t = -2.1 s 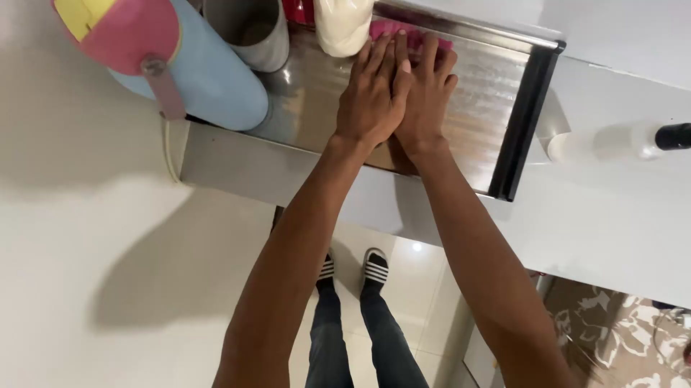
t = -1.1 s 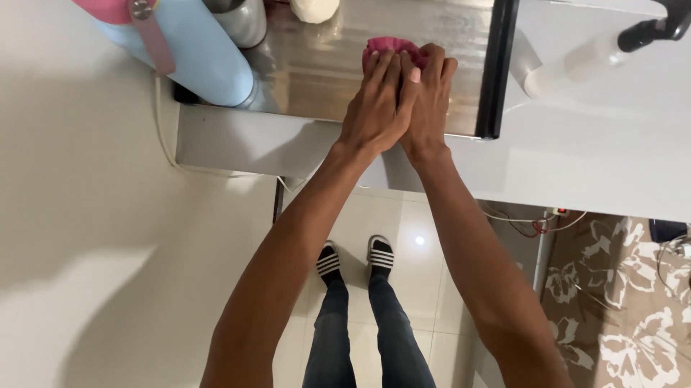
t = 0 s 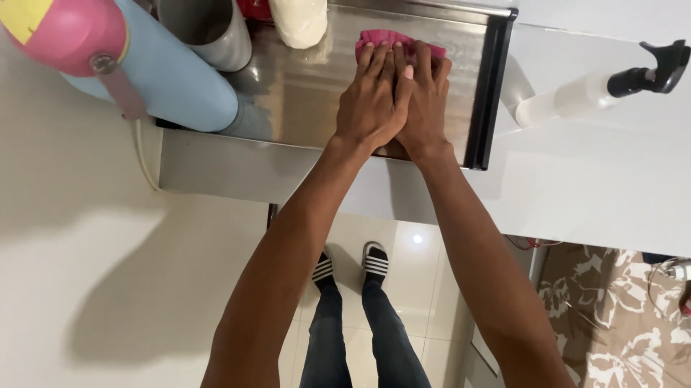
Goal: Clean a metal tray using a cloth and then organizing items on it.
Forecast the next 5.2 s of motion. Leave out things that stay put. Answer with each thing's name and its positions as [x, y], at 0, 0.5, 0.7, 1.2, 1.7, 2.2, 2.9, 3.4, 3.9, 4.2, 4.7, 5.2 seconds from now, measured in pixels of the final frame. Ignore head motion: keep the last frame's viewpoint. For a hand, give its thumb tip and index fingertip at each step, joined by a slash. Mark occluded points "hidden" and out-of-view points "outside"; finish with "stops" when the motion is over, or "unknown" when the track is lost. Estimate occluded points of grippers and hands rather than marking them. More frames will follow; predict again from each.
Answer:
pink checked cloth: [399, 63] [396, 45] [396, 40] [397, 46] [420, 88] [430, 101] [436, 74] [437, 63] [439, 60] [440, 62] [431, 92] [403, 104]
left hand: [410, 73]/[393, 46] [406, 50]/[391, 27] [403, 45]/[390, 22] [416, 55]/[393, 30] [444, 103]/[418, 74] [444, 108]/[427, 84] [448, 76]/[435, 54] [449, 66]/[435, 41] [451, 63]/[437, 39] [460, 71]/[441, 44] [450, 103]/[430, 75] [422, 115]/[403, 86]
right hand: [380, 88]/[395, 48] [374, 70]/[390, 26] [373, 67]/[391, 21] [385, 58]/[393, 29] [408, 102]/[419, 73] [406, 119]/[427, 83] [415, 87]/[435, 53] [416, 78]/[435, 42] [419, 76]/[439, 39] [423, 77]/[441, 43] [411, 111]/[432, 74] [384, 122]/[403, 84]

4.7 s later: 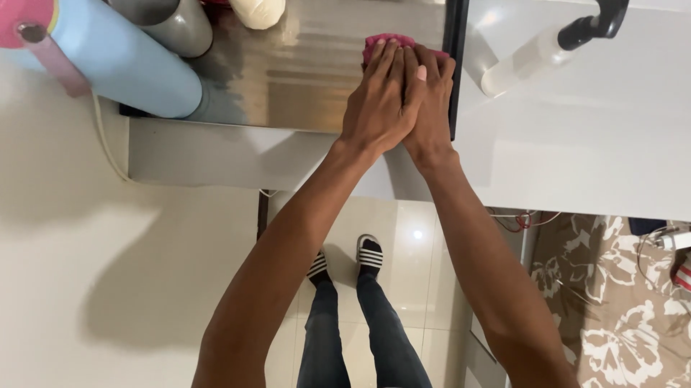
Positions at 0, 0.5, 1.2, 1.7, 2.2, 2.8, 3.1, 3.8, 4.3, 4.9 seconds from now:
pink checked cloth: [403, 65] [371, 83] [348, 56] [338, 18] [333, 2] [333, 1] [329, 18] [309, 91] [307, 87] [302, 56]
left hand: [421, 74]/[402, 49] [395, 88]/[376, 61] [370, 59]/[354, 41] [359, 27]/[345, 11] [353, 14]/outside [353, 16]/outside [355, 25]/[340, 2] [341, 83]/[327, 61] [334, 80]/[321, 62] [325, 53]/[314, 33]
right hand: [385, 86]/[403, 46] [359, 98]/[375, 59] [342, 81]/[353, 40] [333, 49]/[344, 9] [332, 35]/outside [328, 32]/outside [331, 37]/[339, 2] [317, 98]/[319, 70] [313, 101]/[315, 67] [307, 71]/[312, 40]

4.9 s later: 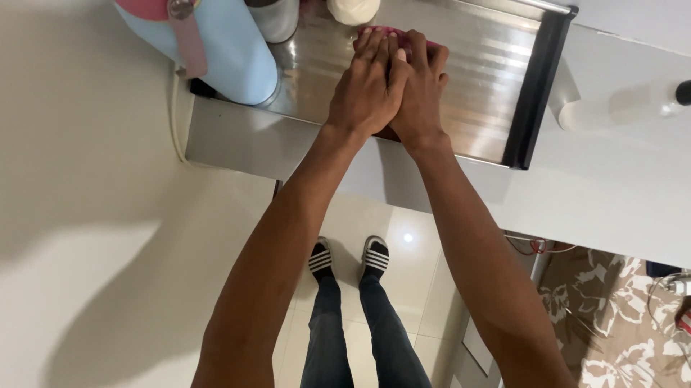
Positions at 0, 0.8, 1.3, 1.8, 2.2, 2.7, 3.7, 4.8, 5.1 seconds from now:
pink checked cloth: [396, 60] [391, 44] [394, 62] stops
white plastic bag of sugar: [353, 10] [353, 10] outside outside [474, 4] [512, 15] [512, 36] stops
blue thermos with pink lid: [211, 43] [211, 43] [211, 43] [211, 43] [211, 43] [211, 43] [211, 43] [223, 73] [222, 59]
left hand: [401, 57]/[388, 34] [371, 34]/[366, 27] outside outside [481, 12]/outside [509, 23]/outside [478, 32]/outside [269, 64]/[197, 63] [268, 49]/[184, 24]
right hand: [374, 73]/[386, 41] [373, 44]/[387, 10] [364, 5]/outside [399, 4]/outside [457, 30]/outside [493, 37]/[528, 1] [472, 40]/[535, 6] [268, 84]/[284, 31] [255, 74]/[271, 20]

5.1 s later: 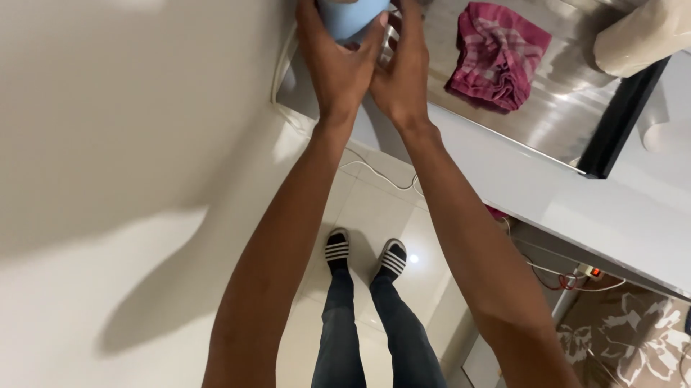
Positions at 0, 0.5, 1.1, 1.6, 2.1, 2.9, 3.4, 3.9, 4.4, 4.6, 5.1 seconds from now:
blue thermos with pink lid: [352, 15] [383, 25] [531, 51] [605, 65] [612, 67] [637, 96] stops
gray mug: outside outside outside outside outside outside outside outside outside [414, 16] [536, 73]
left hand: [384, 17]/outside [415, 26]/outside [556, 61]/[498, 3] [625, 77]/[583, 16] [635, 83]/[597, 24] [588, 81]/[560, 21] [453, 40]/outside outside outside [448, 12]/outside [547, 90]/[498, 32]
right hand: [357, 43]/outside [372, 42]/outside [507, 64]/[588, 24] [581, 77]/[655, 53] [588, 79]/[665, 52] [579, 87]/[667, 92] [439, 48]/[494, 12] [386, 14]/outside [382, 11]/outside [412, 21]/outside [504, 86]/[579, 57]

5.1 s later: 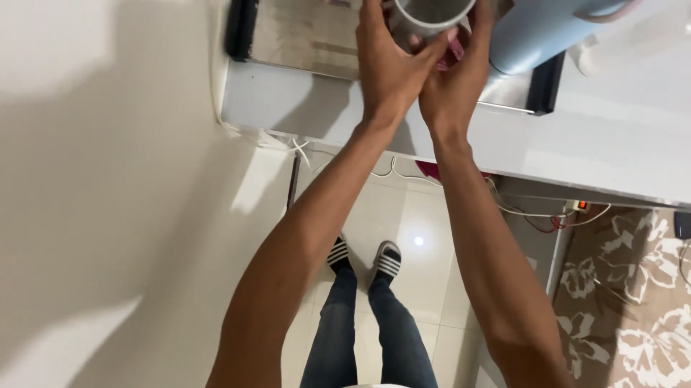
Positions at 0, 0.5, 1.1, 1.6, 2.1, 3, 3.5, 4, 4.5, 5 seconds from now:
gray mug: [430, 15] [474, 30] [481, 40] [484, 45] [476, 41] [476, 35] [482, 66] stops
left hand: [454, 32]/outside [488, 60]/[435, 0] [492, 72]/[446, 16] [494, 77]/[451, 12] [488, 68]/[441, 5] [487, 67]/[446, 9] [452, 48]/outside outside outside outside
right hand: [418, 39]/outside [449, 60]/[514, 22] [454, 70]/[516, 35] [449, 68]/[520, 38] [443, 61]/[512, 26] [447, 61]/[514, 25] [451, 51]/[498, 27] [377, 11]/outside outside outside

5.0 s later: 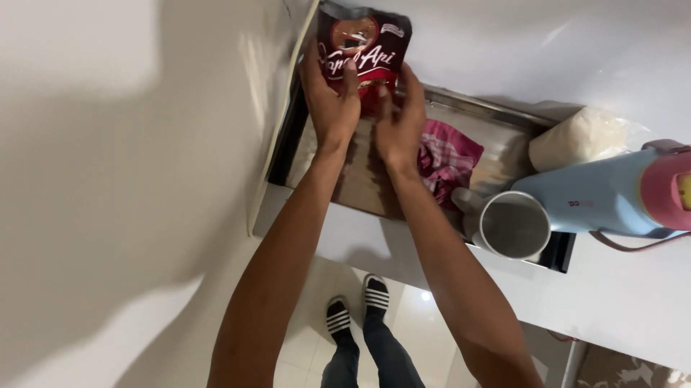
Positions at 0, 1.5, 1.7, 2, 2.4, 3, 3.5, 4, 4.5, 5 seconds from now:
red and black coffee packet: [363, 58] [576, 211] [596, 236] [622, 271] [595, 246] [584, 220] [576, 212] [557, 200] [553, 196] [550, 195]
left hand: [349, 63]/[314, 36] [556, 198]/[540, 159] [573, 231]/[564, 197] [602, 275]/[598, 240] [568, 250]/[565, 220] [548, 227]/[555, 193] [534, 216]/[539, 188] [532, 209]/[525, 180] [521, 196]/[513, 173] [520, 196]/[513, 175]
right hand: [384, 87]/[402, 63] [611, 209]/[613, 195] [627, 234]/[628, 222] [639, 261]/[637, 252] [613, 245]/[610, 241] [592, 223]/[591, 221] [557, 223]/[592, 208] [566, 203]/[580, 206] [565, 197]/[573, 200] [557, 200]/[568, 197]

